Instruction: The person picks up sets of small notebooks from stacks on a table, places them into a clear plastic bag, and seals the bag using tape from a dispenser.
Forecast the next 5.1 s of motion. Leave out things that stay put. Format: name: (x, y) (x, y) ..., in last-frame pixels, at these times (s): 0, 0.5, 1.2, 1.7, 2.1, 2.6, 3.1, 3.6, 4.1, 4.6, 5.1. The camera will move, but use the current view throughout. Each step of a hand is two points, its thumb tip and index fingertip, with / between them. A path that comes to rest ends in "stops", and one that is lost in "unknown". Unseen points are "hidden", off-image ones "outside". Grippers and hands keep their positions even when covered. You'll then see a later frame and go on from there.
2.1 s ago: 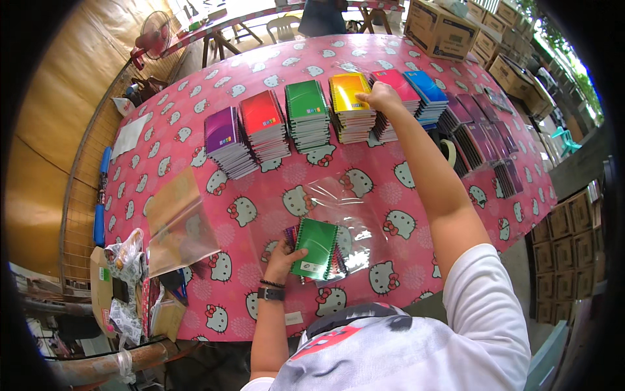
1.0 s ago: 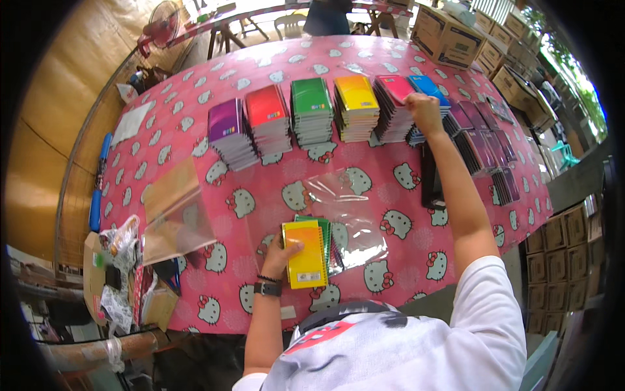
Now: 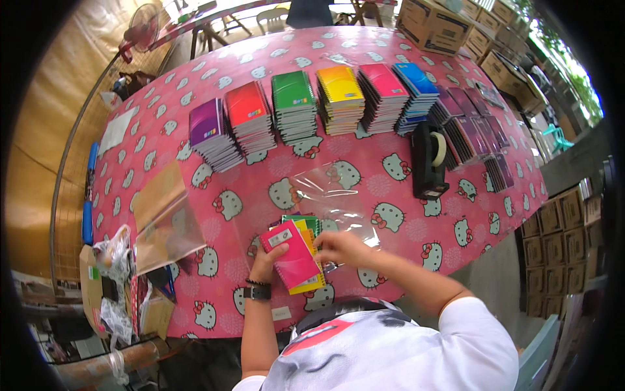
set of small spiral notebooks: (296, 253) (296, 252) (312, 241) (309, 242) (307, 231) (299, 219) (298, 220) (291, 223) (292, 222) (294, 216) (286, 221)
yellow spiral notebook: (308, 266) (310, 261) (308, 228) hidden hidden hidden hidden hidden hidden hidden hidden
pink spiral notebook: (290, 254) (290, 254) (304, 243) hidden hidden hidden hidden hidden hidden hidden hidden
blue spiral notebook: (415, 79) (422, 76) (314, 266) (313, 255) (312, 246) (299, 219) (299, 221) (291, 224) (292, 223) (294, 216) (286, 221)
clear plastic wrapper: (318, 210) (318, 210) (318, 210) (318, 210) (318, 210) (325, 218) (324, 220) (325, 216) (320, 224) (306, 218) (301, 221)
left hand: (281, 243)/(286, 232) (286, 246)/(285, 233) (316, 253)/(280, 211) (316, 258)/(287, 228) (317, 250)/(293, 227) (294, 218)/(283, 216) (298, 219)/(279, 212) (323, 209)/(305, 175) (259, 160)/(243, 159) (304, 228)/(274, 209) (295, 231)/(272, 215)
right hand: (321, 243)/(324, 231) (436, 89)/(432, 82) (325, 250)/(330, 203) (316, 263)/(314, 218) (312, 249)/(312, 217) (350, 195)/(351, 193) (341, 217)/(345, 213) (308, 243)/(300, 235) (317, 252)/(305, 241) (302, 184)/(305, 181) (299, 189)/(303, 189)

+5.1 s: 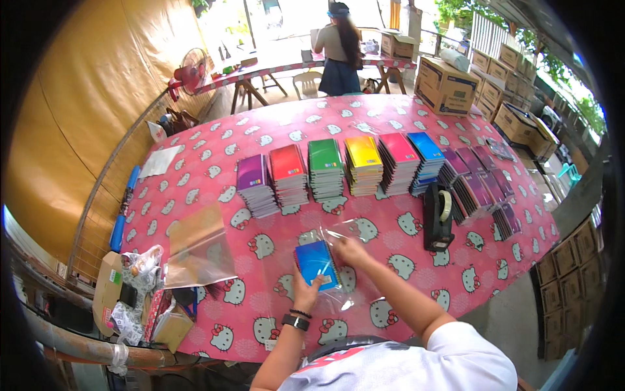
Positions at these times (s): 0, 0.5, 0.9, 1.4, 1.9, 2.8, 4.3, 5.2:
set of small spiral notebooks: (316, 265) (324, 262) (327, 263) (325, 262) (329, 264) (329, 264) (333, 266) (328, 262)
blue spiral notebook: (316, 265) (324, 262) (327, 263) (325, 262) (329, 264) (329, 264) (333, 266) (328, 262)
clear plastic wrapper: (330, 262) (338, 259) (322, 269) (313, 270) (334, 268) stops
left hand: (323, 273)/(304, 259) (307, 268)/(313, 263) (282, 274)/(267, 269) (277, 281)/(273, 277) (317, 263)/(299, 253) (323, 281)/(310, 266) (328, 275)/(324, 251) (327, 267)/(323, 244)
right hand: (331, 238)/(334, 239) (334, 266)/(335, 245) (335, 265)/(335, 243) (324, 269)/(319, 250) (311, 259)/(319, 259) (320, 258)/(327, 259) (331, 287)/(326, 244) (456, 221)/(464, 215)

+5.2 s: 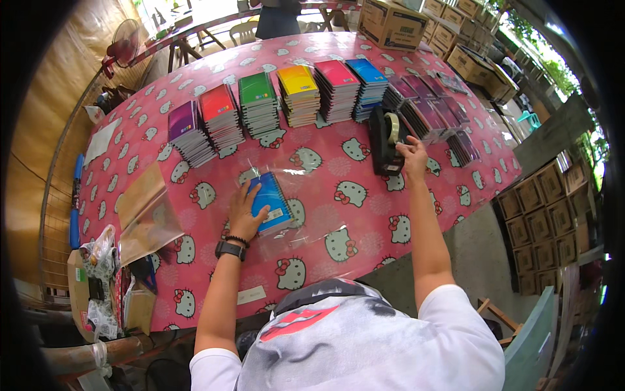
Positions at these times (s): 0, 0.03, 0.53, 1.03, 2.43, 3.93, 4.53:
set of small spiral notebooks: (268, 203) (267, 203) (276, 200) (271, 201) (273, 213) stops
left hand: (268, 209)/(259, 184) (266, 209)/(257, 185) (279, 210)/(266, 184) (261, 216)/(244, 200) (278, 247)/(259, 218) (285, 246)/(280, 209) (282, 253)/(282, 214)
right hand: (400, 144)/(408, 138) (399, 143)/(408, 137) (299, 182)/(305, 174) (294, 210)/(295, 196) (307, 234)/(282, 213) (405, 173)/(405, 173) (283, 205)/(294, 185)

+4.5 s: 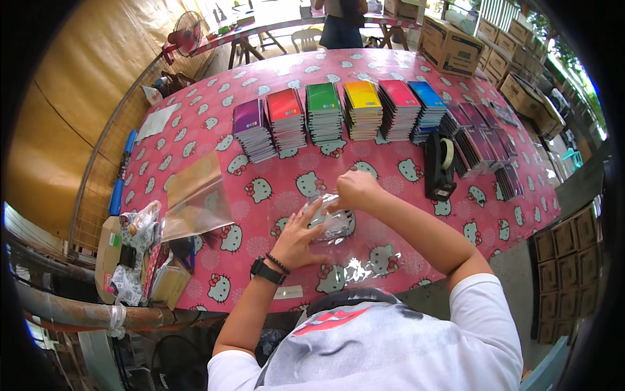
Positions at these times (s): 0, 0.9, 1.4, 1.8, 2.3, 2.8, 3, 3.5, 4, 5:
set of small spiral notebooks: (327, 219) (319, 220) (314, 219) (318, 218) (325, 218) (324, 219) (322, 220) (327, 221) (339, 214) (331, 226)
clear plastic wrapper: (327, 217) (319, 220) (314, 219) (318, 218) (325, 218) (324, 219) (322, 220) (327, 221) (338, 211) (331, 224)
left hand: (326, 258)/(332, 221) (320, 236)/(311, 201) (305, 217)/(292, 203) (332, 245)/(321, 218) (336, 246)/(328, 215) (341, 247)/(331, 215) (341, 247)/(332, 214) (339, 241)/(332, 199) (334, 243)/(304, 192) (314, 257)/(325, 230)
right hand: (334, 213)/(347, 196) (323, 221)/(322, 214) (313, 224)/(321, 211) (322, 200)/(322, 195) (445, 173)/(443, 177) (385, 190)/(385, 195) (323, 210)/(329, 203) (341, 192)/(347, 193) (343, 238)/(339, 203) (369, 241)/(341, 233)

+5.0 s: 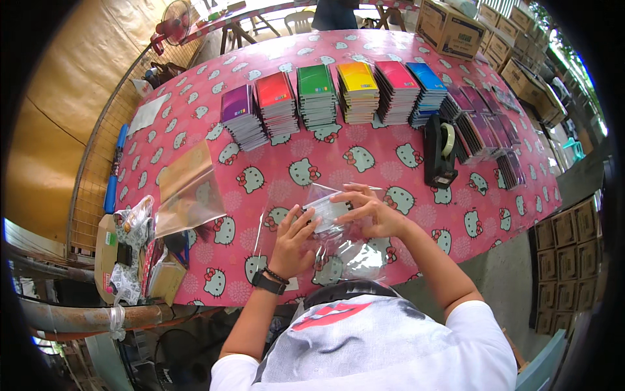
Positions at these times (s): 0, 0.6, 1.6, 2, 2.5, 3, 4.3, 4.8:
left hand: (309, 248)/(320, 220) (315, 255)/(314, 222) (317, 249)/(330, 221) (321, 257)/(337, 224) (321, 237)/(296, 191) (313, 210)/(306, 197) (333, 234)/(328, 210) (316, 206)/(299, 185)
right hand: (367, 231)/(337, 223) (369, 243)/(335, 230) (452, 154)/(451, 156) (362, 191)/(366, 193) (364, 204)/(372, 188) (328, 198)/(325, 186) (341, 239)/(332, 210) (326, 204)/(334, 196)

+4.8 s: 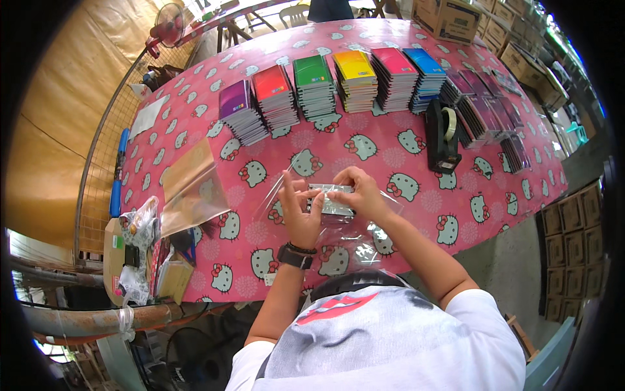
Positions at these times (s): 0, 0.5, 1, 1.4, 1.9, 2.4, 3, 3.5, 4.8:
set of small spiral notebooks: (330, 203) (331, 203) (334, 202) (337, 202) (336, 206) (397, 216) (503, 155) stops
clear plastic wrapper: (330, 203) (331, 203) (334, 202) (337, 202) (336, 206) (397, 216) (503, 155) stops
purple spiral notebook: (233, 99) (233, 99) (233, 99) (233, 99) (233, 99) (233, 99) (233, 99) (233, 99) (284, 183)
left hand: (320, 197)/(301, 176) (349, 233)/(340, 202) (351, 233)/(345, 200) (354, 233)/(347, 199) (345, 231)/(348, 191) (396, 196)/(372, 161) (302, 229)/(303, 210) (321, 220)/(307, 199) (275, 185)/(266, 177)
right hand: (330, 195)/(337, 186) (455, 146)/(458, 146) (446, 171)/(446, 173) (336, 192)/(346, 178) (330, 191)/(335, 190) (406, 228)/(410, 197) (490, 171)/(501, 151) (359, 214)/(355, 192) (260, 138)/(262, 134)

